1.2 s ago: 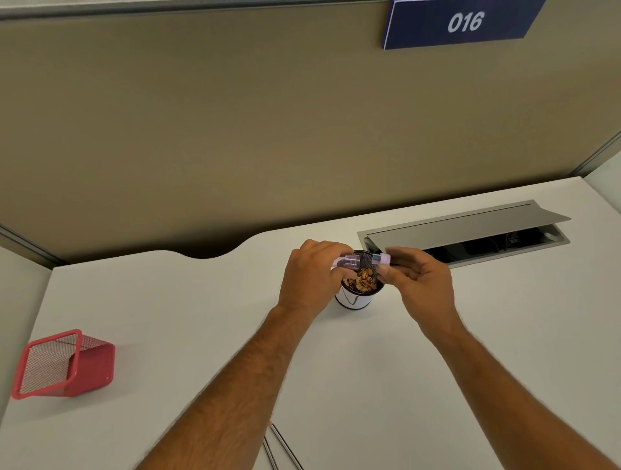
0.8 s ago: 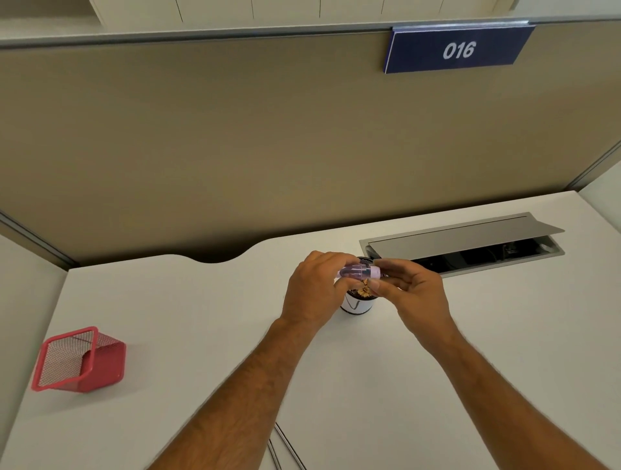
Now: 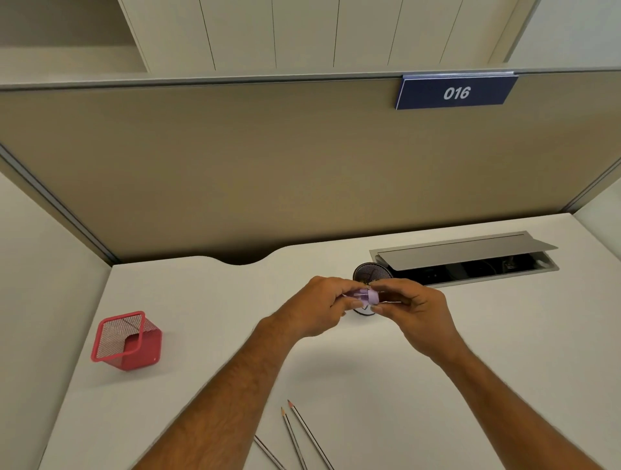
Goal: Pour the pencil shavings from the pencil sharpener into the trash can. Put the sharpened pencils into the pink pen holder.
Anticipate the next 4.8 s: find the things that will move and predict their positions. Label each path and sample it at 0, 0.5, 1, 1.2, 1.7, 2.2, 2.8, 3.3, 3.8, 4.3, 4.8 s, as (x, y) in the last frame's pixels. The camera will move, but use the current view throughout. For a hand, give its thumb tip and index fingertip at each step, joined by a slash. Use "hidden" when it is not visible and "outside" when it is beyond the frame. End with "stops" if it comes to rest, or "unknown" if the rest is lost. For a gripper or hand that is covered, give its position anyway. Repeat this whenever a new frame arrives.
purple pencil sharpener: (363, 297) (356, 300) (351, 300) (345, 312) (318, 377) (338, 402) (332, 407) (327, 400) stops
silver pencil: (270, 454) (270, 454) (270, 454) (270, 454) (270, 454) (270, 454) (270, 454) (270, 454) (270, 454) outside (139, 372)
silver pencil: (311, 436) (311, 436) (311, 436) (311, 436) (311, 436) (311, 436) (311, 436) (311, 436) (311, 436) (296, 418) (209, 360)
left hand: (358, 297)/(365, 287) (351, 305)/(358, 287) (344, 300)/(352, 284) (337, 313)/(347, 295) (314, 380)/(321, 341) (230, 442)/(205, 414) (229, 454)/(198, 420) (239, 438)/(213, 418) (263, 433)/(244, 457) (247, 445)/(242, 461) (141, 353)/(130, 354)
right hand: (373, 307)/(372, 286) (366, 309)/(363, 290) (360, 309)/(355, 290) (349, 326)/(347, 304) (322, 393)/(330, 391) (338, 415)/(350, 428) (330, 420)/(344, 427) (305, 426)/(323, 421) (281, 451)/(298, 452) (285, 442)/(289, 454) (207, 368)/(204, 364)

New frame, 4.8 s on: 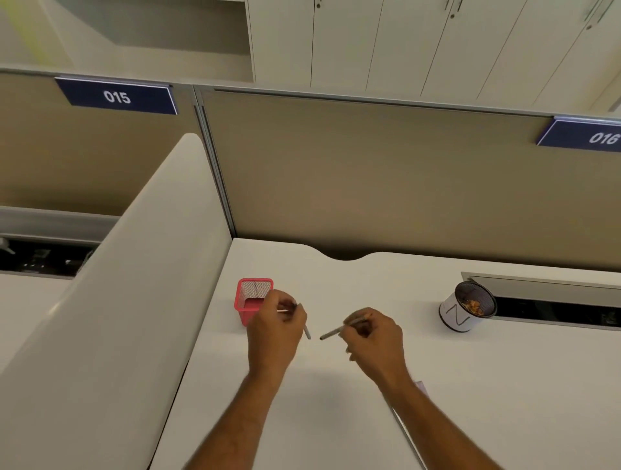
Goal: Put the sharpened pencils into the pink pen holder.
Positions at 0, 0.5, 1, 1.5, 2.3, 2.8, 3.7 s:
silver pencil: (302, 322) (244, 285) (249, 299) (249, 304) stops
silver pencil: (408, 436) hidden hidden hidden (400, 428) (327, 328) (264, 301)
silver pencil: (341, 329) (276, 294) (269, 302) (259, 306) stops
left hand: (300, 308)/(296, 307) (252, 283)/(245, 282) (254, 298)/(249, 292) (257, 315)/(245, 298) (294, 408)/(267, 370) (296, 409)/(268, 370) (299, 409)/(270, 371)
right hand: (346, 334)/(346, 330) (274, 293)/(275, 288) (265, 300)/(263, 297) (290, 326)/(296, 311) (376, 412)/(392, 410) (332, 329)/(331, 328) (265, 296)/(270, 290)

